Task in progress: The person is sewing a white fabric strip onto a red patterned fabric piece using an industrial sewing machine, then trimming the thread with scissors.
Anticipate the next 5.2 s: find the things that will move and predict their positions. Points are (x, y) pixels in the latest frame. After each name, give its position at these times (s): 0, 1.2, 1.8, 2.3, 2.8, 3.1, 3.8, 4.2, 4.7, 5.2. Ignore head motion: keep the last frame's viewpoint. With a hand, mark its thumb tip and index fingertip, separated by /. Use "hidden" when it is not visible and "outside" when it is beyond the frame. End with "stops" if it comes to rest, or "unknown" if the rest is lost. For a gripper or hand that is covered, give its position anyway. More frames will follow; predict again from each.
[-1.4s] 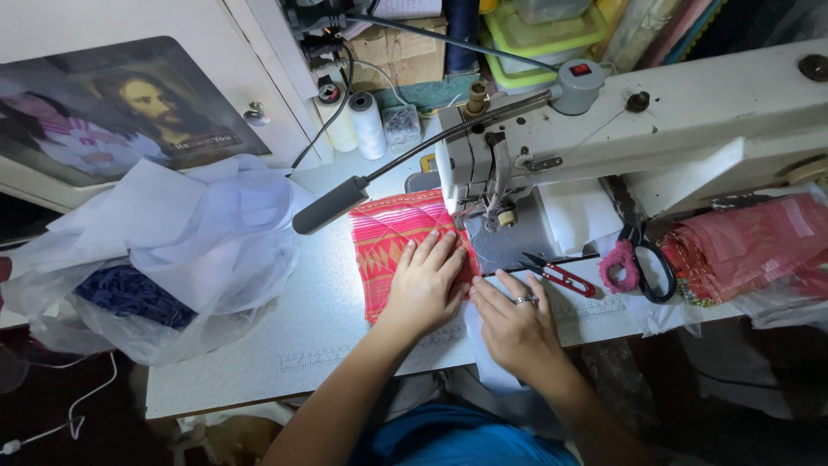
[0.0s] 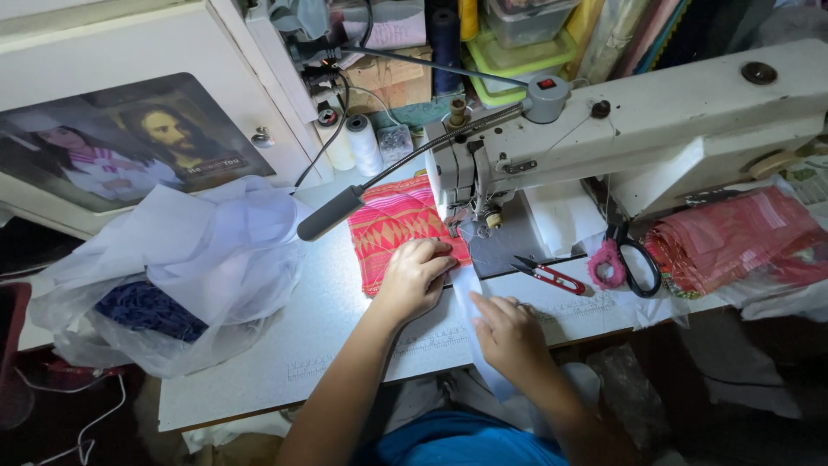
red patterned fabric piece: (401, 233) (401, 230) (400, 225) (392, 215) (390, 216) (391, 215) (396, 207) (391, 214) stops
white fabric strip: (479, 330) (488, 335) (493, 334) (496, 331) (500, 336) (516, 304) stops
left hand: (445, 273)/(454, 261) (447, 288)/(454, 278) (447, 281)/(452, 268) (447, 271)/(449, 257) (445, 269)/(450, 253) (447, 269)/(449, 252) (450, 259)/(451, 241) stops
right hand: (477, 320)/(472, 294) (477, 284)/(461, 263) (474, 274)/(463, 257) (471, 263)/(460, 246) (471, 261)/(459, 245) (581, 230)/(571, 221) unknown

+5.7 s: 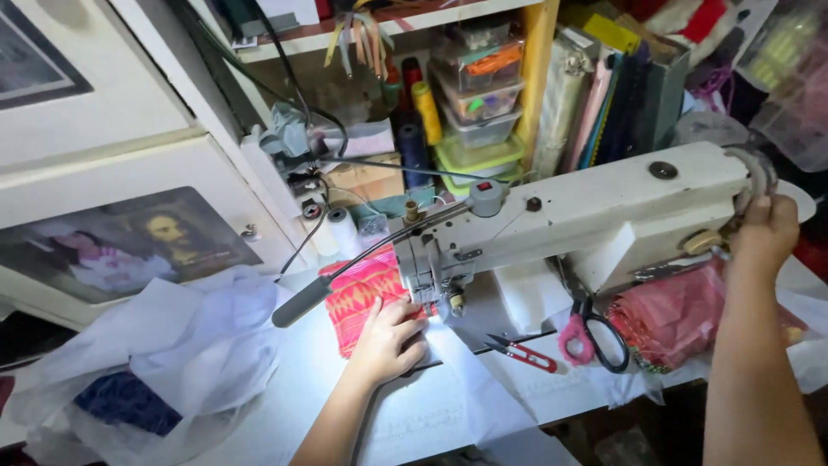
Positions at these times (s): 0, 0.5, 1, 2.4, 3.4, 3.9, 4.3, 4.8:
red patterned fabric piece: (369, 298) (369, 299) (369, 300) (368, 325) (384, 346) (385, 358) (383, 356) (388, 363)
white fabric strip: (486, 399) (486, 399) (486, 399) (493, 431) (482, 444) (475, 459) (491, 456) (505, 461)
sewing machine handwheel: (756, 176) (758, 176) (759, 186) (772, 192) stops
left hand: (421, 345)/(424, 324) (421, 345)/(424, 324) (421, 347)/(424, 324) (409, 345)/(410, 342) (430, 321)/(437, 326) (427, 340)/(432, 345) stops
right hand: (771, 192)/(761, 200) (773, 203)/(757, 208) (777, 205)/(769, 203) (444, 365)/(437, 345) (420, 377)/(427, 349) (422, 385)/(431, 359) (432, 381)/(440, 362) (434, 389)/(441, 366)

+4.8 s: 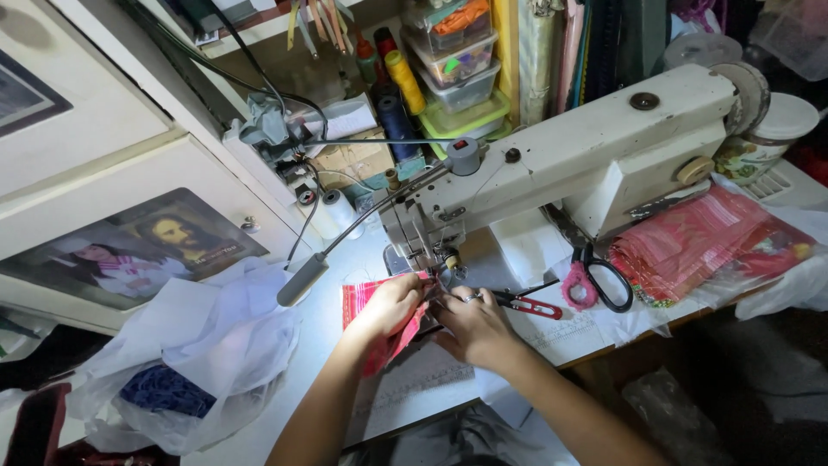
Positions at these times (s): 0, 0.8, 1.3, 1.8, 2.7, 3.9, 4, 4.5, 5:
white fabric strip: (498, 392) (479, 388) (481, 405) (481, 408) (486, 406) (455, 381) (458, 386) (462, 400) (458, 407)
left hand: (416, 294)/(422, 297) (420, 279)/(431, 280) (425, 299)/(427, 302) (429, 304)/(431, 305) (427, 296)/(428, 293) (438, 369)/(427, 353) (441, 373)/(427, 353) (454, 374)/(429, 358) (431, 351)/(433, 338)
right hand: (430, 338)/(435, 317) (422, 337)/(439, 328) (427, 347)/(436, 331) (428, 344)/(421, 307) (424, 338)/(429, 301) (454, 405)/(449, 368) (455, 409)/(452, 373) (482, 411)/(472, 386) (465, 373)/(449, 367)

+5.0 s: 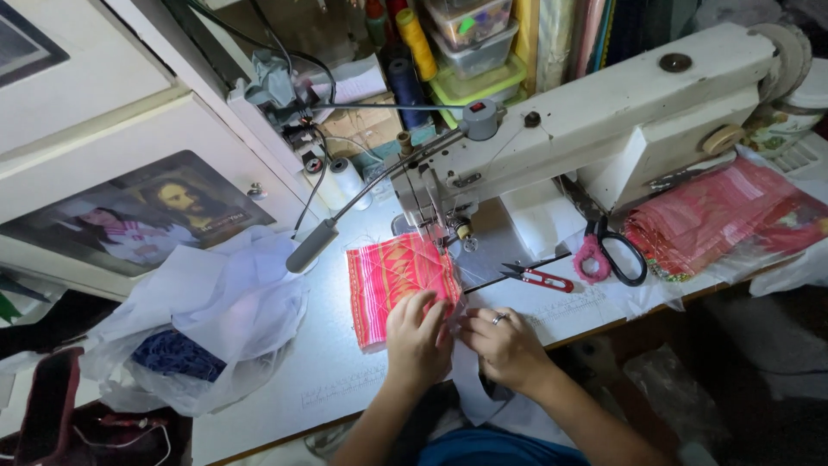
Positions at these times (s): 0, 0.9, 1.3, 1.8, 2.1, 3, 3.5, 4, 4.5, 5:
red patterned fabric piece: (400, 289) (405, 289) (400, 286) (399, 288) (397, 285) (390, 261) (387, 246) (380, 237) stops
white fabric strip: (468, 375) (463, 380) (462, 375) (457, 381) (451, 372) (452, 347) (452, 334) (462, 326) (465, 330) (476, 325)
left hand: (443, 320)/(445, 307) (460, 313)/(459, 307) (454, 318)/(457, 310) (448, 328)/(452, 297) (449, 325)/(449, 296) (442, 304)/(442, 278) (438, 293)/(438, 263) (434, 284)/(432, 250) (433, 283)/(435, 256) (431, 276)/(437, 264)
right hand: (476, 342)/(460, 337) (478, 349)/(456, 337) (478, 348)/(460, 337) (470, 340)/(467, 346) (467, 335)/(463, 340) (454, 308)/(452, 305) (449, 292)/(446, 288) (455, 280)/(439, 269) (454, 280)/(437, 269) (645, 151)/(643, 128)

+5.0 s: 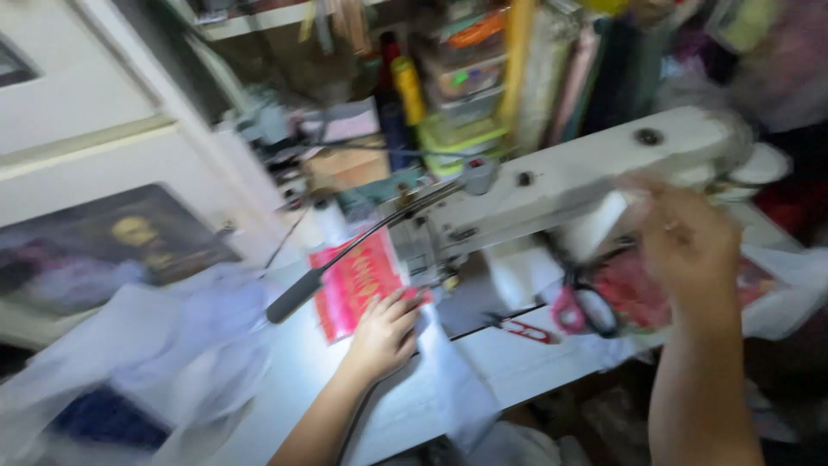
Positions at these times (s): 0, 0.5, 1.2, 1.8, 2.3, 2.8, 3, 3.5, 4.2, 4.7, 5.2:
red patterned fabric piece: (362, 285) (352, 279) (362, 287) (362, 283) (362, 282) (368, 283) (364, 290) (359, 301) (379, 330) (383, 340) (386, 347)
white fabric strip: (455, 382) (455, 382) (455, 382) (455, 382) (455, 382) (486, 448) (504, 455) (514, 413) (491, 443) (461, 434) (458, 450)
sewing machine handwheel: (734, 142) (717, 130) (735, 145) stops
left hand: (416, 328)/(422, 316) (416, 323)/(420, 303) (416, 333)/(421, 318) (416, 331)/(421, 312) (411, 327)/(415, 310) (382, 322)/(389, 298) (394, 335)/(401, 310) (408, 310)/(407, 308) (428, 297)/(435, 299) (421, 305)/(427, 309) (431, 322)/(429, 321)
right hand: (640, 225)/(638, 204) (730, 109)/(722, 120) (729, 187)/(724, 201) unknown

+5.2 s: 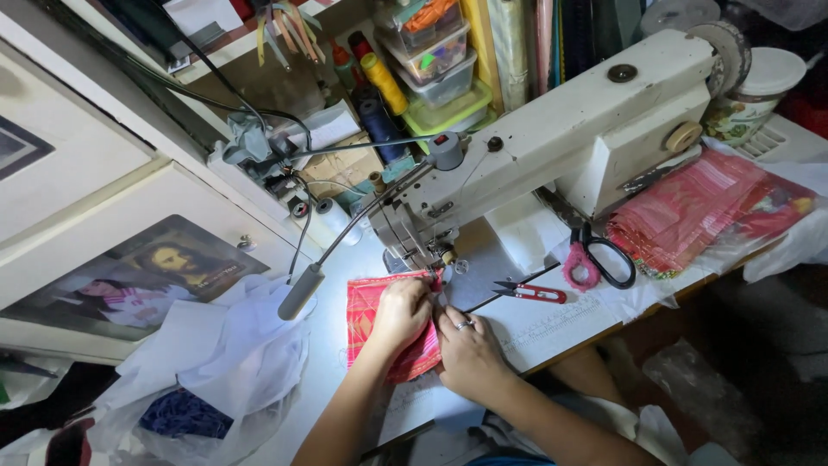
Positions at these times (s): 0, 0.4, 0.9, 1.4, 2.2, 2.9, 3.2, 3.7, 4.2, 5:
white fabric strip: (455, 410) (462, 402) (464, 403) (471, 392) (463, 332) (463, 342) (471, 353) (486, 356) (472, 410) (470, 406)
left hand: (428, 297)/(427, 296) (427, 304)/(435, 291) (425, 302)/(432, 280) (429, 298)/(434, 284) (414, 318)/(421, 313) (465, 345)/(464, 339) (468, 345)/(459, 346) (438, 341)/(436, 336) (434, 330)/(436, 329) (438, 335)/(439, 325)
right hand: (441, 362)/(434, 321) (429, 361)/(431, 317) (425, 360)/(431, 310) (437, 348)/(433, 312) (473, 348)/(465, 307) (484, 421)/(465, 390) (495, 355)/(474, 330) (490, 328)/(460, 327) (454, 364)/(448, 361) (465, 366)/(452, 361)

